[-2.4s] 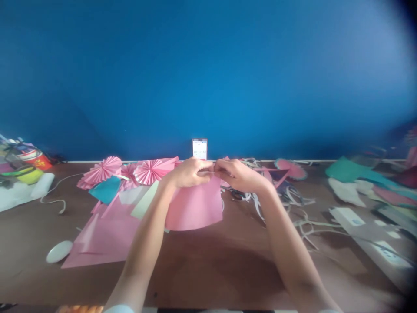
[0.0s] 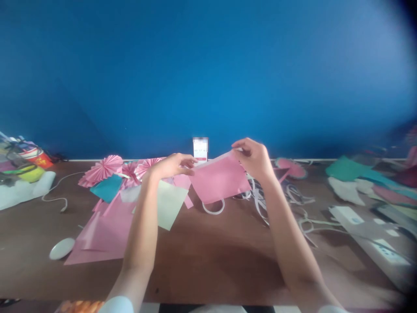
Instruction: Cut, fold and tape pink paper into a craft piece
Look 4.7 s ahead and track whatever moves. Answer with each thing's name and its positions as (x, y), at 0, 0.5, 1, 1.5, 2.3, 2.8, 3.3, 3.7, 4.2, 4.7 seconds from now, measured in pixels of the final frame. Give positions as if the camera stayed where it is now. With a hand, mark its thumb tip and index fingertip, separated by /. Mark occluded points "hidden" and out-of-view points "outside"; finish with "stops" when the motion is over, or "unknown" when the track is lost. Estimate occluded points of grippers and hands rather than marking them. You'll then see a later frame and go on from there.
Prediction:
pink paper sheet with taped edge: (219, 177) (203, 181) (188, 182) (193, 190) (195, 183) (215, 190) (203, 183) (202, 181) (210, 179) (210, 177)
black-handled scissors: (238, 190) (238, 190) (238, 190) (238, 189) (226, 160) (224, 154) (236, 154) (223, 156) (222, 160) (221, 159)
left hand: (197, 174)/(199, 164) (207, 156)/(206, 159) (197, 159)/(187, 167) (203, 158)/(200, 163) (203, 158)/(199, 165) (220, 162)/(221, 167) (206, 155)/(206, 159) (205, 154)/(205, 159) (207, 153)/(209, 156) (208, 151)/(209, 156)
right hand: (234, 150)/(231, 148) (222, 163)/(216, 149) (242, 189)/(237, 189) (240, 190)/(234, 182) (233, 166)/(226, 160) (227, 162)/(222, 153) (236, 160)/(237, 151) (230, 164)/(225, 156) (224, 165)/(220, 160) (222, 168)/(218, 161)

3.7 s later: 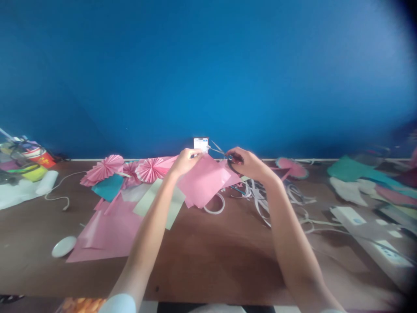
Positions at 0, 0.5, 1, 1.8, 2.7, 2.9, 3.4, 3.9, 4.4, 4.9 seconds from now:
pink paper sheet with taped edge: (203, 181) (211, 179) (211, 177) (211, 176) (190, 178) (196, 186) (199, 187) (198, 192) (196, 191) (190, 185)
left hand: (207, 154)/(206, 159) (208, 152)/(210, 156) (209, 150)/(210, 156) (208, 150)/(208, 155) (196, 151)/(198, 151) (202, 154)/(204, 157) (209, 150)/(208, 160) (209, 161)/(206, 167) (203, 165)/(204, 167) (190, 159)/(195, 158)
right hand: (231, 164)/(227, 156) (225, 165)/(221, 160) (223, 168)/(219, 161) (222, 167)/(218, 162) (227, 159)/(228, 155) (225, 162)/(225, 158) (220, 165)/(218, 161) stops

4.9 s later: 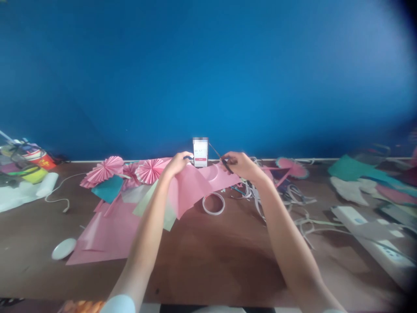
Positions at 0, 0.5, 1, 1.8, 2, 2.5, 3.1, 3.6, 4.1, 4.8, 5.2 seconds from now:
pink paper sheet with taped edge: (190, 186) (186, 183) (186, 183) (209, 187) (209, 186) (210, 181) (212, 178) (217, 171) (219, 170) (221, 170) (221, 174)
black-handled scissors: (220, 157) (220, 159) (220, 158) (218, 151) (214, 160) (219, 152) (230, 147) (241, 143) (243, 143) (245, 143) (241, 146)
left hand: (189, 160)/(194, 159) (186, 155)/(186, 160) (190, 155)/(189, 160) (210, 157)/(211, 156) (211, 157)/(214, 154) (212, 160)/(211, 165) (202, 160)/(200, 165) (193, 157)/(191, 161) (192, 161)/(192, 160) (194, 161)/(195, 162) (202, 167)/(202, 166)
right hand: (221, 166)/(220, 162) (220, 167)/(219, 164) (220, 167)/(219, 163) (215, 162)/(216, 155) (213, 167)/(212, 158) (218, 161)/(220, 153) (230, 157)/(231, 148) (235, 152)/(240, 145) (238, 152)/(242, 145) (239, 151)/(244, 145) (236, 153)/(240, 146)

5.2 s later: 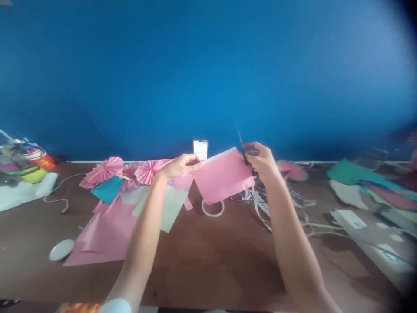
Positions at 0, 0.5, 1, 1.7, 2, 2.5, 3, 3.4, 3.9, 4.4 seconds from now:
pink paper sheet with taped edge: (222, 176) (214, 183) (213, 186) (211, 184) (209, 188) (210, 181) (216, 183) (216, 185) (214, 188) (215, 189)
black-handled scissors: (242, 148) (224, 153) (219, 158) (219, 157) (218, 158) (222, 152) (218, 156) (218, 157) (217, 157) (220, 155)
left hand: (204, 168)/(204, 167) (213, 167)/(212, 169) (216, 162)/(212, 166) (216, 158)/(213, 164) (216, 159)/(213, 165) (213, 158)/(205, 166) (216, 157)/(214, 160) (213, 159)/(211, 161) (214, 159)/(212, 164) (216, 163)/(212, 169)
right hand: (238, 155)/(242, 148) (226, 162)/(225, 155) (219, 165)/(219, 158) (220, 165)/(219, 156) (220, 166)/(218, 156) (221, 163)/(220, 155) (221, 167)/(218, 150) (223, 168)/(219, 152) (222, 169)/(217, 153) (219, 161)/(219, 156)

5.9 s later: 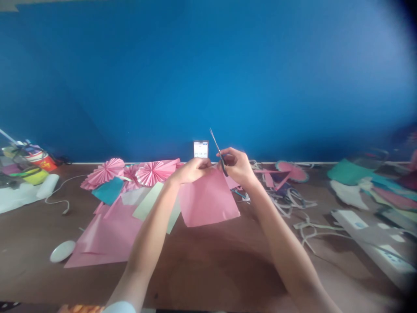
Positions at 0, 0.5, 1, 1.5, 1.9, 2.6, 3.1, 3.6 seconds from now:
pink paper sheet with taped edge: (208, 197) (207, 199) (199, 183) (206, 168) (216, 176) (213, 183) (208, 189) (195, 189)
black-handled scissors: (220, 154) (221, 153) (225, 155) (233, 149) (233, 152) (224, 154) (221, 155) (224, 172)
left hand: (217, 170)/(210, 174) (216, 171)/(212, 174) (199, 157)/(198, 163) unknown
right hand: (220, 167)/(217, 157) (220, 167)/(219, 157) (221, 162)/(222, 156) (226, 159)/(230, 151) (231, 164)/(230, 154) (224, 165)/(223, 157) (224, 167)/(221, 159) (227, 177)/(222, 170)

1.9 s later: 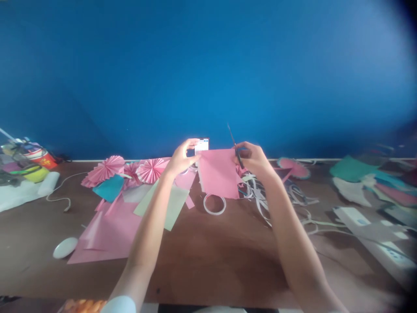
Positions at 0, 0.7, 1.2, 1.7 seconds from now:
pink paper sheet with taped edge: (218, 173) (216, 180) (210, 186) (197, 186)
black-handled scissors: (236, 148) (226, 150) (224, 152) (226, 169)
left hand: (203, 156)/(201, 141) (216, 165)/(210, 168) (216, 168)/(215, 168) (200, 161)/(201, 160)
right hand: (234, 160)/(232, 150) (227, 162)/(225, 154) (227, 163)/(223, 155) (229, 174)/(223, 167)

